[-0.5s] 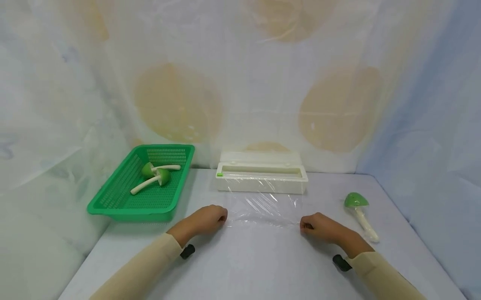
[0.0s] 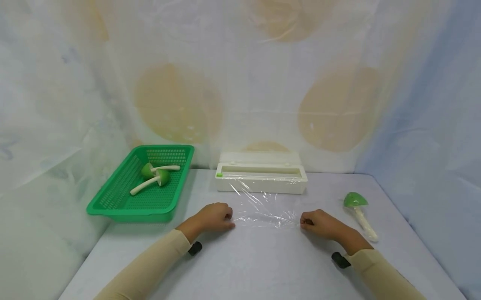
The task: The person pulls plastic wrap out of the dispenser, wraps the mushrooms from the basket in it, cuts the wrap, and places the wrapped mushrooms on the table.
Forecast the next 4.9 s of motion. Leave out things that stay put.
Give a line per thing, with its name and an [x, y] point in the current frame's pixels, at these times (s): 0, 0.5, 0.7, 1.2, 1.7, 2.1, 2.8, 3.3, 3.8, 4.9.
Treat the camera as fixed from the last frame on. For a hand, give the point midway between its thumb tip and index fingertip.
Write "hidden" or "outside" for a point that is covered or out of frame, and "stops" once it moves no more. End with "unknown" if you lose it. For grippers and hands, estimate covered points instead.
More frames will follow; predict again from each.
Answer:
clear plastic wrap sheet: [265, 207] [264, 205] [264, 205] [263, 205] [263, 207] [262, 211] [264, 217] [264, 222] stops
left hand: [235, 223] [232, 219] [232, 222] [228, 224] [222, 229] [221, 235] [222, 248] [224, 248] [220, 233] [173, 197]
right hand: [306, 228] [306, 230] [306, 230] [306, 231] [309, 241] [311, 248] [314, 254] [313, 252] [315, 227] [305, 176]

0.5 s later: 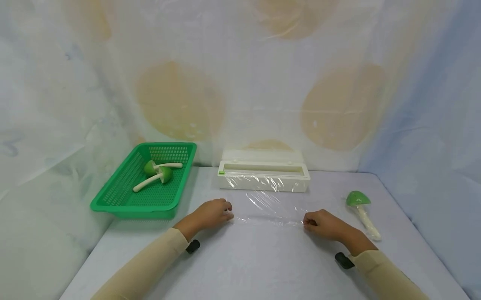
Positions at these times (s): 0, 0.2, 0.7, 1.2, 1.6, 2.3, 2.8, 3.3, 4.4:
clear plastic wrap sheet: [266, 203] [266, 203] [265, 203] [265, 205] [264, 209] [267, 215] [266, 220] stops
left hand: [234, 217] [234, 219] [230, 222] [224, 227] [223, 233] [224, 245] [226, 245] [222, 230] [176, 195]
right hand: [308, 229] [308, 229] [308, 230] [311, 239] [313, 246] [316, 252] [315, 251] [317, 226] [308, 174]

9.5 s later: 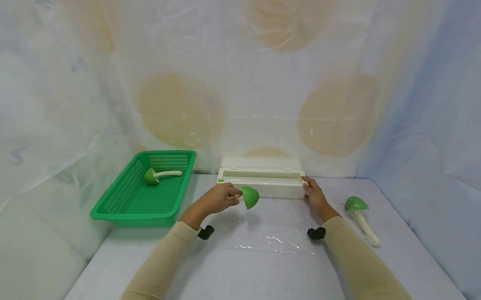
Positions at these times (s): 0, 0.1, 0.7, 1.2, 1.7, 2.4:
green-capped mushroom with white stem: [240, 197] [244, 199] [264, 214] [270, 218] stops
left hand: [244, 200] [248, 202] [266, 216] [272, 221] [272, 219] [262, 216]

